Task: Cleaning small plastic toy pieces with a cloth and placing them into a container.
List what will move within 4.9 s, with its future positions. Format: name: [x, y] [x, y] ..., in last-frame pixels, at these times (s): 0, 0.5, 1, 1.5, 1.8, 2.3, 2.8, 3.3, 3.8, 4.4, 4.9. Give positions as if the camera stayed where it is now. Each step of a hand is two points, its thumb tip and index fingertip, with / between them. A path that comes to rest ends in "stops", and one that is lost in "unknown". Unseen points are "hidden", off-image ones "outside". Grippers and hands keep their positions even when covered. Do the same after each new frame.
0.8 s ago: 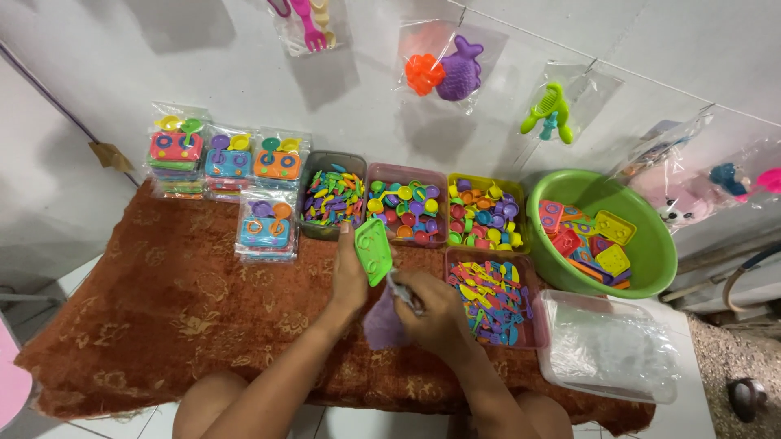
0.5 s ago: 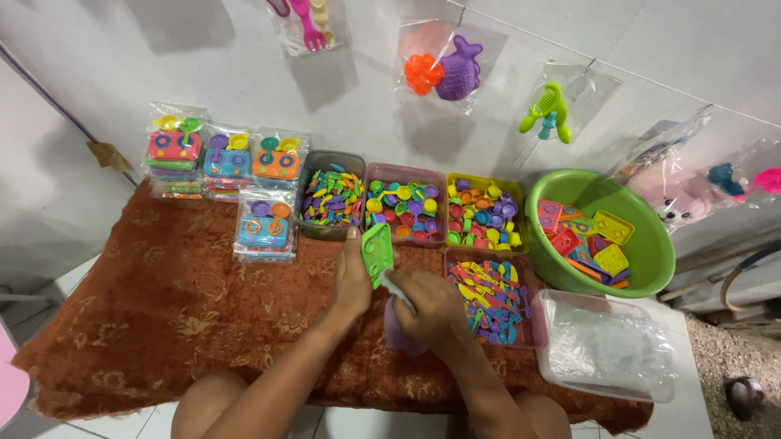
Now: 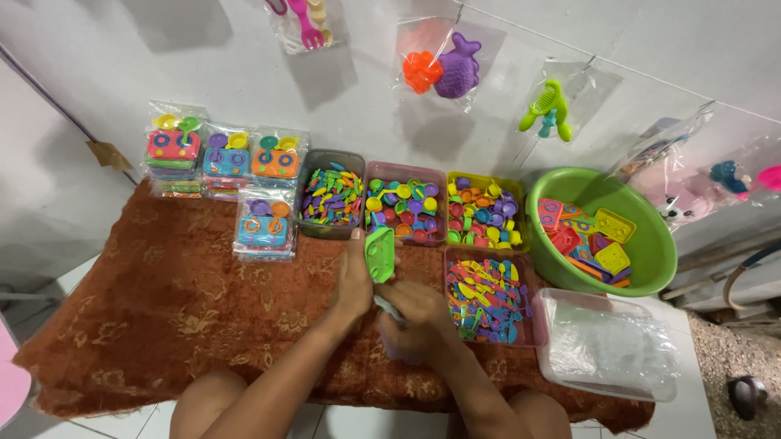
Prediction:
green plastic toy stove: [379, 255] [387, 253] [386, 261] [394, 262] [387, 262] [387, 267] [385, 257] [381, 259] [374, 267] [371, 267] [375, 258]
purple cloth: [389, 329] [387, 340] [400, 297] [370, 337] [394, 295] [396, 319] [364, 344] [371, 334] [366, 343] [384, 322] [369, 324]
left hand: [355, 233]/[396, 248] [359, 237]/[393, 259] [374, 219]/[404, 237] [395, 244]/[417, 237] [380, 244]/[408, 234] [375, 262]/[404, 236] [372, 257]/[393, 220] [370, 226]/[390, 227] [348, 231]/[379, 234] [360, 236]/[373, 242] [361, 240]/[376, 240]
right hand: [385, 309]/[369, 292] [382, 305]/[381, 285] [390, 288]/[394, 283] [384, 298]/[378, 282] [393, 290]/[381, 280] [404, 284]/[397, 272] [386, 302]/[380, 291] [381, 303]/[375, 293] [374, 316]/[370, 300] [394, 293]/[385, 281] [390, 283]/[388, 268]

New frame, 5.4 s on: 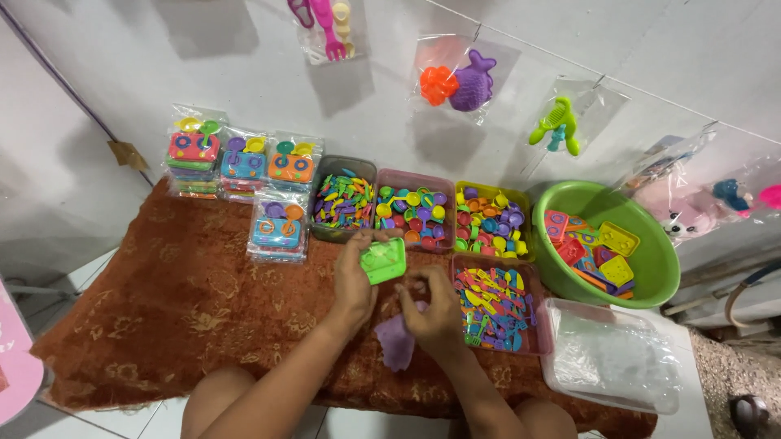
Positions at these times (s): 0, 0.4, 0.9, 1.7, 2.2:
green plastic toy stove: [383, 260] [373, 255] [376, 259] [381, 261] [391, 275]
purple cloth: [397, 338] [399, 335] [399, 328] [410, 325] [405, 273]
left hand: [367, 241]/[384, 243] [357, 235]/[371, 237] [363, 243]/[382, 242] [367, 243]/[385, 243] [388, 265]/[408, 260]
right hand: [396, 287]/[408, 275] [414, 342]/[429, 338] [414, 344]/[416, 346] [427, 326]/[425, 326] [398, 312]/[403, 309]

